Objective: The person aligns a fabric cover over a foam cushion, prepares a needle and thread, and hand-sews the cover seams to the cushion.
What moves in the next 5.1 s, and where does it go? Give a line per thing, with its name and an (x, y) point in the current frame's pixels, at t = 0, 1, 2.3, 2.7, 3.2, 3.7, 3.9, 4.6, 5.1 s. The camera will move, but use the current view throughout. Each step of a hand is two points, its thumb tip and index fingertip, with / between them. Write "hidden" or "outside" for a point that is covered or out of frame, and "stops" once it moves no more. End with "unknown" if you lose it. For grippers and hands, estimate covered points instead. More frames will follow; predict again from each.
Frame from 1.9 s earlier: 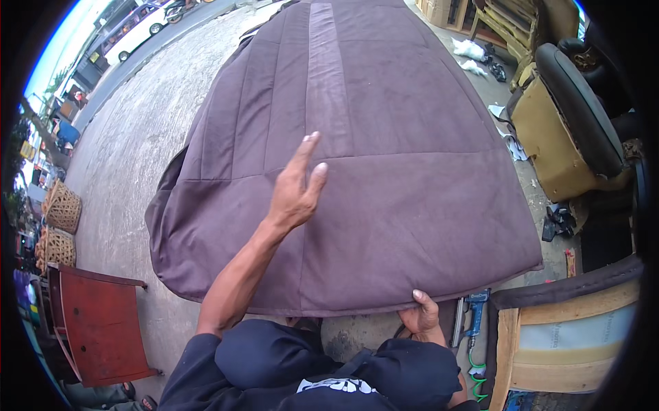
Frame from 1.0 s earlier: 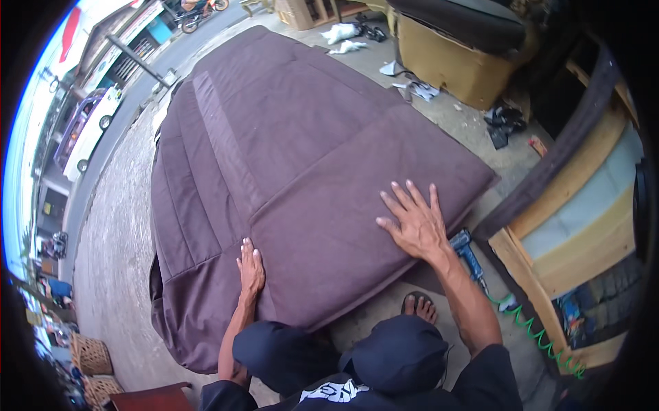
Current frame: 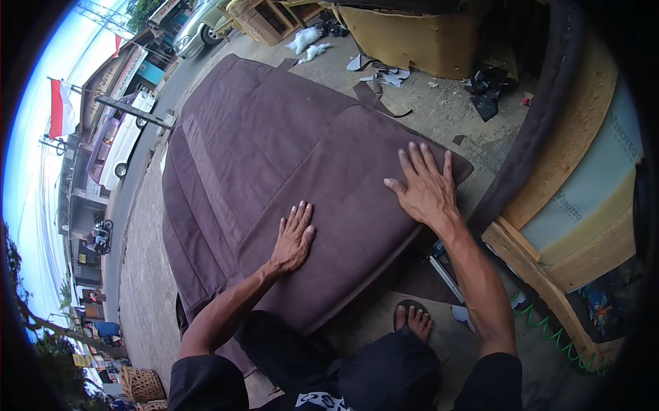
purple fabric cushion cover: (283, 185) (287, 184) (259, 200) (281, 188) (264, 204) (262, 215) (256, 224) (254, 218) (250, 213)
left hand: (313, 228)/(309, 206) (249, 241)/(246, 239) (219, 244)/(227, 255) (233, 252)/(238, 264) (234, 252)/(241, 262) (234, 268)/(224, 261) (245, 248)/(238, 241) (250, 248)/(242, 242) unknown
right hand: (395, 170)/(410, 133) (397, 182)/(406, 153) (406, 176)/(414, 149) (359, 145)/(370, 122) (292, 206)/(297, 176) unknown

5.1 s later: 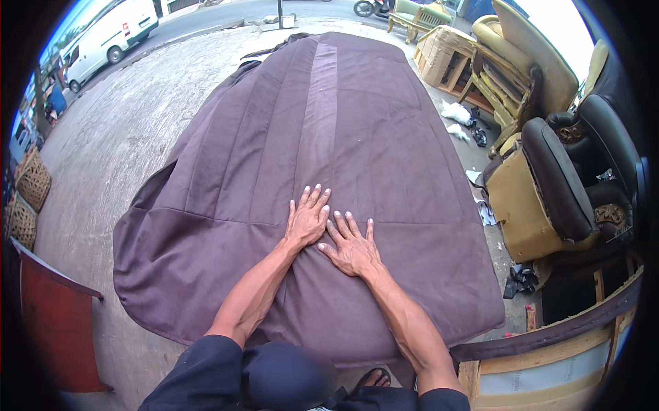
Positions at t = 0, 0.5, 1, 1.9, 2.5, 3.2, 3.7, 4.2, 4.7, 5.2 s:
purple fabric cushion cover: (319, 185) (332, 179) (334, 176) (368, 179) (395, 201) (343, 148) (331, 161) stops
right hand: (322, 246)/(331, 221) (322, 245)/(330, 219) (321, 246)/(328, 220) (488, 262)/(492, 263) (509, 306)/(511, 312) (458, 339)/(462, 329) outside outside (190, 127)/(193, 139) (158, 120)/(159, 128)

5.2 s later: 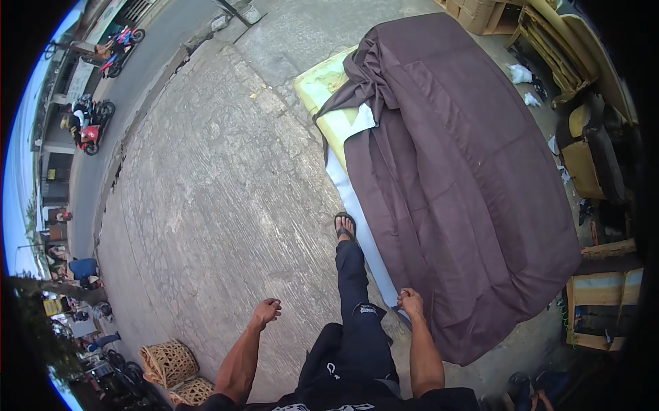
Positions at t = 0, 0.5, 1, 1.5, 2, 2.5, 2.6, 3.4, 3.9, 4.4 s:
purple fabric cushion cover: (458, 180) (440, 211) (422, 204) (448, 167) (430, 185) (428, 195) (425, 199) (458, 175) (501, 132) (501, 132)
left hand: (276, 301)/(280, 303) (325, 154)/(318, 156) (327, 159)/(323, 164) (293, 133)/(291, 137) (354, 143)/(340, 142) (339, 141)/(344, 146) (320, 141)/(325, 148) (372, 103)/(372, 102) (425, 123)/(428, 117) (365, 168)/(363, 166)
right hand: (402, 292)/(400, 292) (375, 274)/(366, 278) (308, 312)/(304, 316) (366, 342)/(367, 346) (398, 278)/(391, 272) (396, 295)/(397, 286) (382, 306)/(375, 297) (472, 285)/(471, 285) (495, 197)/(502, 194) (322, 296)/(322, 300)

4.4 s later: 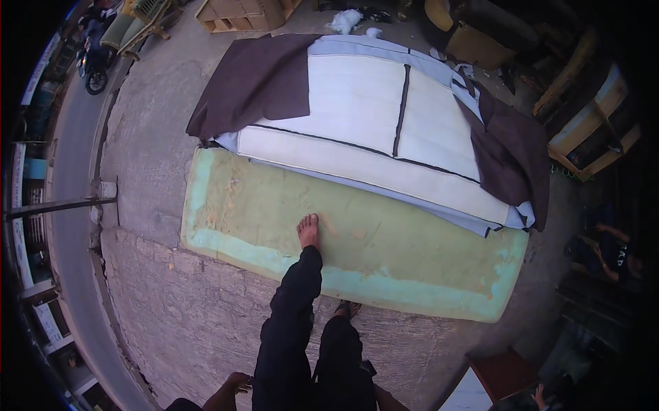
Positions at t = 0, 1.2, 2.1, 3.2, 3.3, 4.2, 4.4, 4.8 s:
purple fabric cushion cover: (376, 118) (376, 118) (348, 85) (331, 92) (331, 92) (357, 87) (376, 77) (398, 90)
left hand: (299, 280)/(296, 276) (300, 148)/(298, 145) (298, 51)/(296, 43) (308, 76)/(303, 65) (307, 76)/(302, 65) (297, 67)/(291, 58) (294, 62)/(290, 53) (377, 52)/(376, 45)
right hand: (362, 385)/(366, 383) (424, 169)/(440, 169) (421, 184)/(437, 181) (298, 46)/(300, 47) (300, 46)/(301, 48) (432, 56)/(432, 55) (437, 97)/(432, 92) (457, 80)/(461, 78)

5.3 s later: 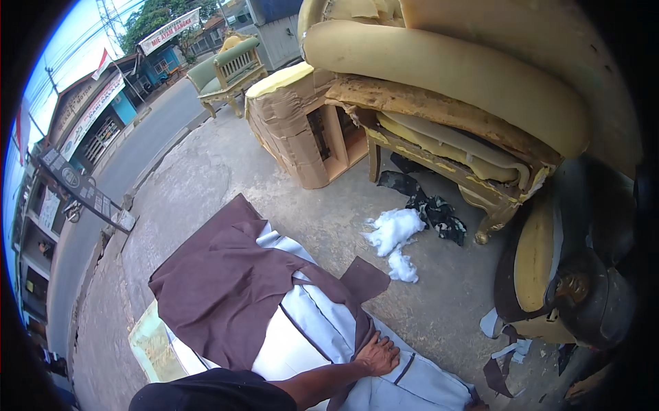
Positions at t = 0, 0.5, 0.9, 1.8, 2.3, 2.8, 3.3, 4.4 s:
purple fabric cushion cover: (288, 324) (333, 398) (325, 406) (320, 392) (308, 378) (325, 375) (338, 379) (322, 362)
long sewing needle: hidden hidden hidden hidden hidden (418, 316) hidden outside
thin sewing thread: hidden hidden hidden hidden hidden hidden (519, 395) outside
left hand: (397, 359)/(394, 351) (383, 362)/(397, 340) (379, 366)/(392, 349) (379, 370)/(388, 354) (385, 368)/(390, 355) (388, 361)/(394, 350) (404, 345)/(405, 332) outside
right hand: (474, 401)/(490, 392) outside outside outside (386, 319)/(391, 324) (409, 320)/(410, 322) unknown

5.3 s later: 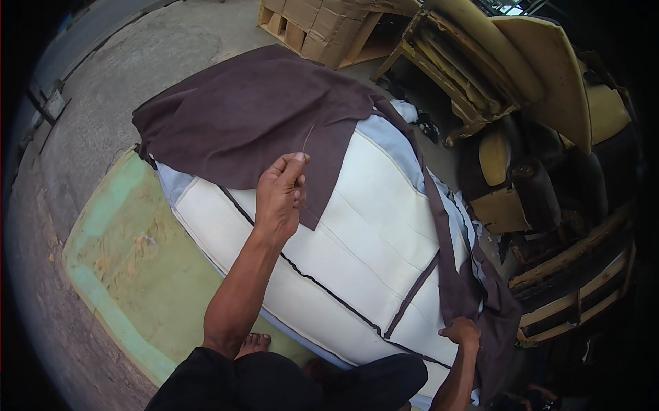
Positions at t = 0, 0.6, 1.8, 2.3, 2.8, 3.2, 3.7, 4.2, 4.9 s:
purple fabric cushion cover: (335, 211) (335, 211) (335, 211) (335, 211) (335, 211) (335, 211) (356, 257) (358, 256) (361, 259)
long sewing needle: (400, 296) (386, 253) (376, 250) (357, 249) (436, 261) (451, 358) (454, 357) (404, 343) (387, 349)
thin sewing thread: (307, 144) (406, 232) (399, 247) (397, 245) (440, 330) (396, 362) (431, 375) (442, 377) (421, 380)
left hand: (303, 156)/(308, 161) (400, 248)/(401, 244) (384, 250)/(389, 242) (371, 251)/(385, 243) (440, 301)/(447, 298) (396, 322)/(386, 315) (375, 332)/(370, 327) (380, 326)/(385, 325) (386, 332)/(391, 328)
right hand: (444, 329)/(453, 321) (404, 255)/(403, 242) (413, 252)/(405, 250) (411, 246)/(403, 242) (457, 309)/(462, 300) (452, 379)/(449, 373) (450, 373)/(447, 371) (402, 354)/(401, 347) (384, 360)/(378, 354)

